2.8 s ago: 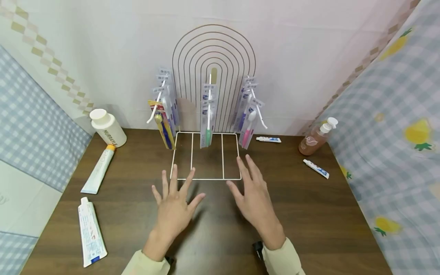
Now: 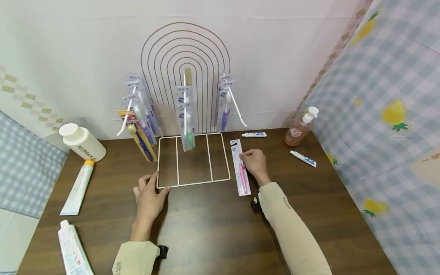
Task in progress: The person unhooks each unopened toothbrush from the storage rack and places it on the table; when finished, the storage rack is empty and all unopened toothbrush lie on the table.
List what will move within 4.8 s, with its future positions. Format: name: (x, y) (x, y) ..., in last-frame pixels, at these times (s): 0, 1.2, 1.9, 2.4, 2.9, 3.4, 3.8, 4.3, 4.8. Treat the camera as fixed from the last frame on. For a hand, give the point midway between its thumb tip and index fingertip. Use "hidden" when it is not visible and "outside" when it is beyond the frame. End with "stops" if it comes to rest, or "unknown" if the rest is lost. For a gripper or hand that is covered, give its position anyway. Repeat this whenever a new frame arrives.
packaged purple toothbrush: (225, 111) (225, 111) (223, 111) (237, 106) (248, 139) (248, 161) (248, 167) stops
right hand: (242, 156) (236, 130) (229, 109) (242, 105) (252, 128) (250, 150) (250, 155) stops

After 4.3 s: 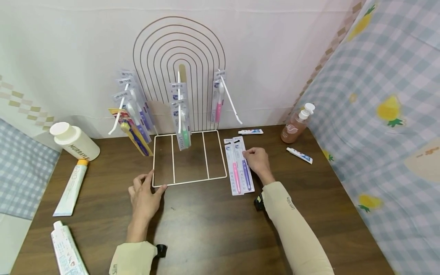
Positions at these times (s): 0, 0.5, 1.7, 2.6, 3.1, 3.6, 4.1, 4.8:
packaged pink toothbrush: (218, 102) (218, 102) (218, 102) (218, 102) (218, 102) (228, 98) (241, 122) (252, 156)
right hand: (245, 153) (245, 153) (246, 154) (231, 108) (222, 102) (232, 99) (245, 116) (254, 146)

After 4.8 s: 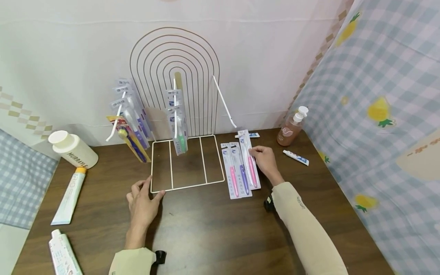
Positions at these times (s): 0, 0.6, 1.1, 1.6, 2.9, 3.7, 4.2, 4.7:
right hand: (250, 150) (251, 157) (252, 157) (251, 157) (252, 155) (190, 135) (183, 135) (190, 133)

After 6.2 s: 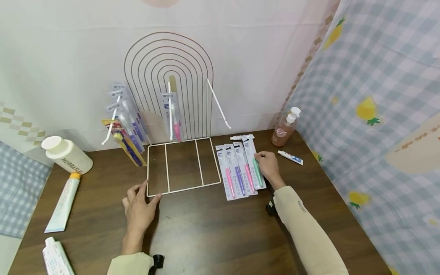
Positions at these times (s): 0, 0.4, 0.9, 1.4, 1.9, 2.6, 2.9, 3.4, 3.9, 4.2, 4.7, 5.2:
packaged green toothbrush: (255, 163) (255, 165) (255, 166) (255, 166) (254, 167) (252, 171) stops
packaged pink toothbrush: (175, 118) (175, 118) (175, 118) (175, 118) (175, 118) (175, 118) (173, 119) (180, 115) (196, 132) (210, 141) (233, 151) (261, 161)
right hand: (256, 155) (256, 157) (256, 158) (257, 159) (257, 158) (207, 130) (180, 121) (184, 120) (201, 133) (215, 140) (236, 146) (263, 154)

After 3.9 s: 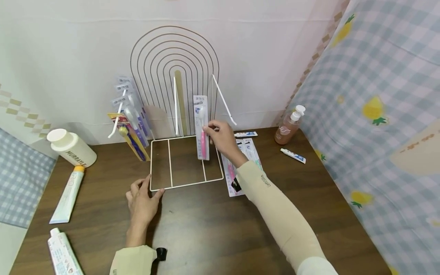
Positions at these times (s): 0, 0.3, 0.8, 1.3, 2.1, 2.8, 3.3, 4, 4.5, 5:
packaged pink toothbrush: (201, 128) (215, 138) (237, 148) (264, 159) (266, 163) stops
right hand: (205, 129) (219, 137) (240, 143) (266, 152) (267, 154) (268, 155) (264, 149) (216, 168) stops

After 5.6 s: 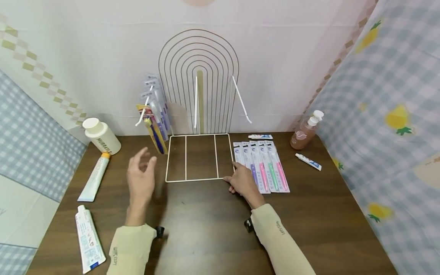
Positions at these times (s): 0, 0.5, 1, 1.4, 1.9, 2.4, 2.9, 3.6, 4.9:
blue toothbrush in yellow pack: (153, 130) (156, 130) (154, 133) (167, 136) (175, 170) (161, 183) stops
packaged purple toothbrush: hidden hidden hidden (155, 117) (155, 117) (155, 117) (155, 117) (155, 117) (166, 117)
left hand: (155, 153) (155, 135) (156, 136) (167, 140) (175, 166) (161, 178) (159, 178) (158, 175) (167, 127)

